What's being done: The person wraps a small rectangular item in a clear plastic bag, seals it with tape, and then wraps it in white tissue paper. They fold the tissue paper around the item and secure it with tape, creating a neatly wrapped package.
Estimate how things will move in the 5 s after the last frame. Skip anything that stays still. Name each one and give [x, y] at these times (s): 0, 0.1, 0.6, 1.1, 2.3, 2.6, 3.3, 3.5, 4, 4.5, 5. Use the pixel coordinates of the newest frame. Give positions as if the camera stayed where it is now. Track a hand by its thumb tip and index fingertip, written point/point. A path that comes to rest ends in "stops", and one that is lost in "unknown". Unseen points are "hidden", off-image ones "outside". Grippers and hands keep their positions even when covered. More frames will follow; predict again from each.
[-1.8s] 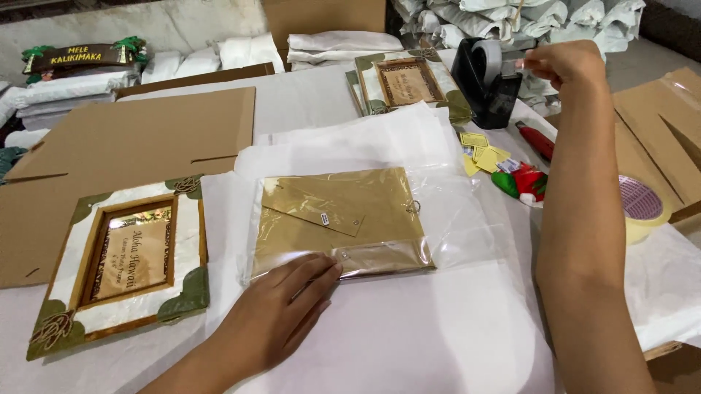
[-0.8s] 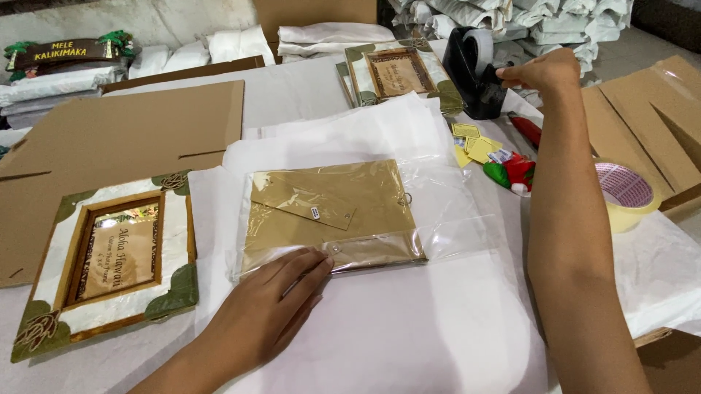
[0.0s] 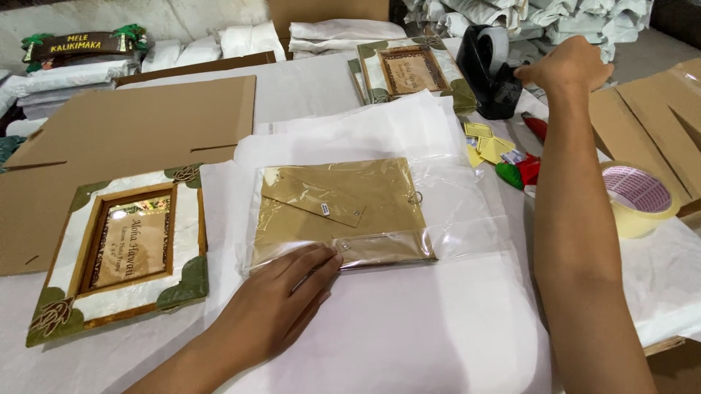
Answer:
picture frame in clear plastic bag: [342, 212] [341, 212] [338, 214] [336, 220] [335, 221] [335, 222] [339, 219] [339, 219] [338, 221] [335, 211] [337, 188]
piece of clear tape: [514, 73] [514, 73] [549, 57] [410, 96] [336, 248] [334, 250] hidden hidden hidden hidden hidden
left hand: [326, 290]/[340, 260] [325, 289]/[339, 259] [325, 291]/[338, 259] [323, 298]/[335, 269] [323, 300]/[334, 274] [322, 296]/[328, 278] [326, 301]/[342, 272] [324, 301]/[337, 273] [310, 287]/[334, 262] [288, 262]/[311, 245] [256, 228]/[287, 199]
right hand: [512, 72]/[548, 73] [514, 70]/[537, 82] [543, 51]/[569, 54] [408, 83]/[413, 83] [340, 236]/[337, 245] [339, 248]/[341, 247] [363, 225]/[360, 203] [357, 238]/[356, 210] [400, 163]/[399, 149] [436, 184]/[429, 176] [447, 195]/[441, 195]

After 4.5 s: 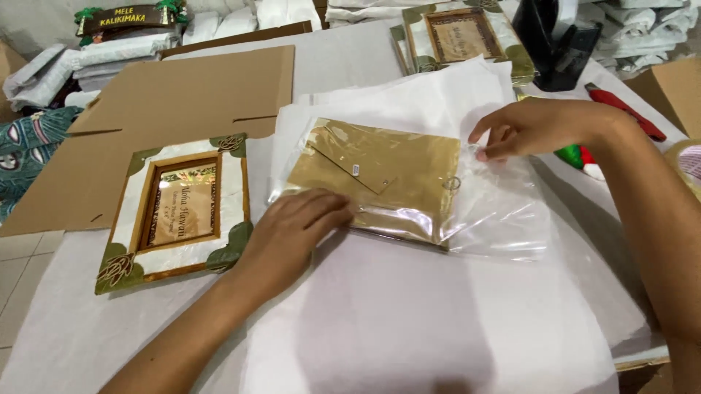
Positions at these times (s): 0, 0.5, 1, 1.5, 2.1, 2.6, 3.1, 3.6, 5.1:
picture frame in clear plastic bag: [375, 180] [376, 158] [386, 144] [385, 149] [377, 157] [374, 156] [367, 158] [357, 163] [359, 159]
yellow paper label: hidden hidden hidden [560, 111] [514, 250] [448, 216] [422, 201] [405, 187] [416, 176]
left hand: [328, 226]/[350, 211] [297, 194]/[327, 168] [442, 289]/[434, 220] [437, 277]/[457, 269] [427, 283]/[448, 260] [437, 282]/[449, 272] [451, 286]/[448, 240] [435, 287]/[435, 229] [435, 290]/[442, 237]
right hand: [478, 157]/[471, 149] [489, 169]/[482, 168] [540, 144]/[560, 110] [578, 105]/[561, 96] [548, 252]/[517, 249] [482, 259]/[460, 214] [477, 260]/[440, 206] [435, 237]/[412, 186] [441, 233]/[445, 245]

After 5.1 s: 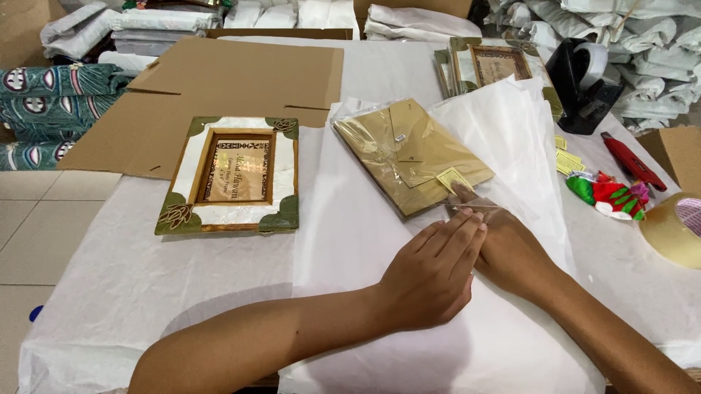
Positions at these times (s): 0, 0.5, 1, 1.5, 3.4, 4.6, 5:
picture frame in clear plastic bag: [412, 155] [414, 156] [413, 150] [414, 110] [440, 174] [427, 194] [433, 185]
yellow paper label: [453, 181] [422, 167] hidden hidden [380, 156] [371, 153] [371, 153]
left hand: [469, 274]/[485, 228] [472, 278]/[488, 234] [466, 277]/[521, 256] [477, 279]/[539, 273] [475, 298]/[502, 268] [490, 305]/[513, 294] [488, 300]/[514, 286]
right hand: [467, 234]/[470, 245] [436, 225]/[429, 179] [421, 196]/[416, 160] [438, 131]/[425, 105] [513, 217]/[499, 194] [617, 200]/[593, 203] [588, 175]/[581, 168]

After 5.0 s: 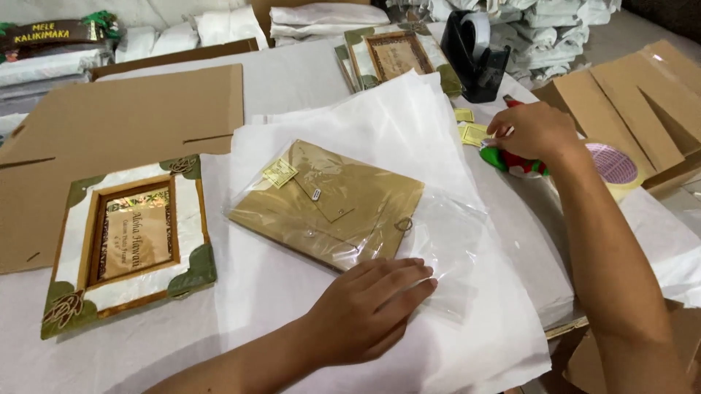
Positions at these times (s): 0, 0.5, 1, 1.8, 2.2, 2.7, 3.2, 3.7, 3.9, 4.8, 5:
picture frame in clear plastic bag: [331, 204] [328, 205] [328, 204] [329, 214] [329, 212] [325, 212] [323, 214] [319, 214] [315, 213] [321, 207] [318, 206]
white and blue silica gel packet: [492, 140] [496, 138] [500, 111] [486, 240] [486, 256] [480, 245] [418, 233] [402, 214] [399, 204] [368, 204] [366, 202]
left hand: [409, 310]/[432, 288] [409, 310]/[433, 287] [410, 308]/[434, 286] [415, 317]/[440, 294] [412, 316]/[437, 293] [409, 315]/[435, 291] [410, 319]/[437, 293] [407, 317]/[434, 292] [404, 311]/[434, 291] [408, 309]/[413, 260] [405, 307]/[408, 257]
right hand: [493, 143]/[487, 137] [506, 139]/[493, 135] [503, 109]/[505, 105] [523, 253]/[500, 248] [525, 276]/[499, 263] [511, 263]/[495, 246] [473, 273]/[436, 239] [436, 223]/[431, 224] [441, 214]/[440, 216] [418, 273]/[381, 226] [409, 263]/[376, 215]

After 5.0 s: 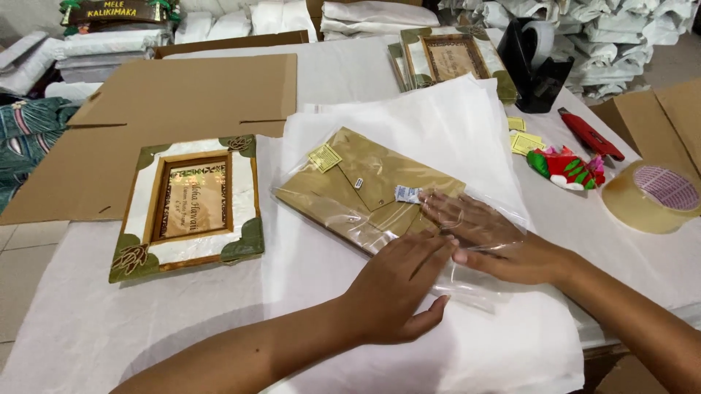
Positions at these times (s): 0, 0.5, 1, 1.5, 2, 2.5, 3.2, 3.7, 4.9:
picture frame in clear plastic bag: [370, 190] [399, 161] [404, 145] [410, 129] [389, 181] [385, 196] [392, 191] [386, 185] [382, 182]
yellow paper label: [324, 158] [333, 165] [337, 159] [342, 152] [348, 144] [374, 144] stops
white and blue silica gel packet: [407, 195] [406, 133] [411, 119] [416, 104] [406, 158] [412, 175] stops
left hand: [446, 297]/[455, 249] [449, 317]/[485, 289] [438, 303]/[489, 280] [438, 295]/[482, 268] [456, 332]/[457, 336] [407, 388]/[417, 383] [361, 281]/[364, 232] [337, 260]/[350, 221] [345, 267]/[356, 220]
right hand: [453, 256]/[423, 207] [489, 97]/[431, 121] unknown

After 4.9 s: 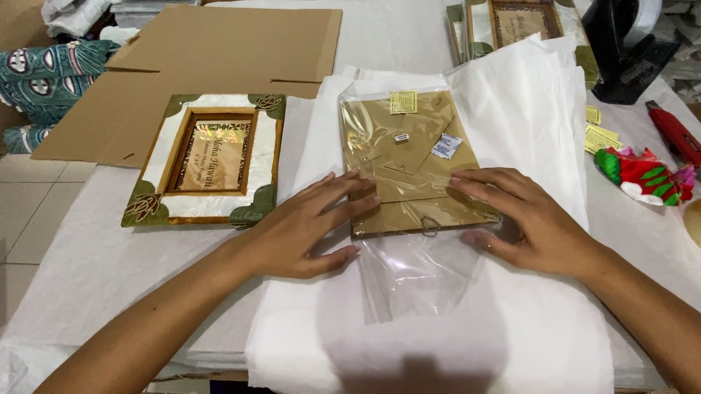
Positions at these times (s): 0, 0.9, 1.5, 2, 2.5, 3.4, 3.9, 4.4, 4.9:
picture frame in clear plastic bag: [414, 160] [422, 168] [419, 167] [411, 168] [419, 174] [416, 170] [422, 174] [421, 176] [428, 179]
left hand: [356, 251]/[377, 200] [370, 251]/[391, 210] [369, 259]/[395, 221] [357, 235]/[385, 225] [403, 152]/[411, 124] [401, 149]/[410, 119] [337, 309]/[348, 275] [343, 327]/[351, 285] [413, 298]/[418, 319]
right hand: [465, 242]/[453, 180] [538, 243]/[496, 208] [466, 267]/[434, 229] [455, 268]/[418, 239] [409, 291]/[375, 246] [463, 237]/[429, 215] [532, 309]/[511, 283] [522, 319]/[496, 292] [534, 332]/[517, 317]

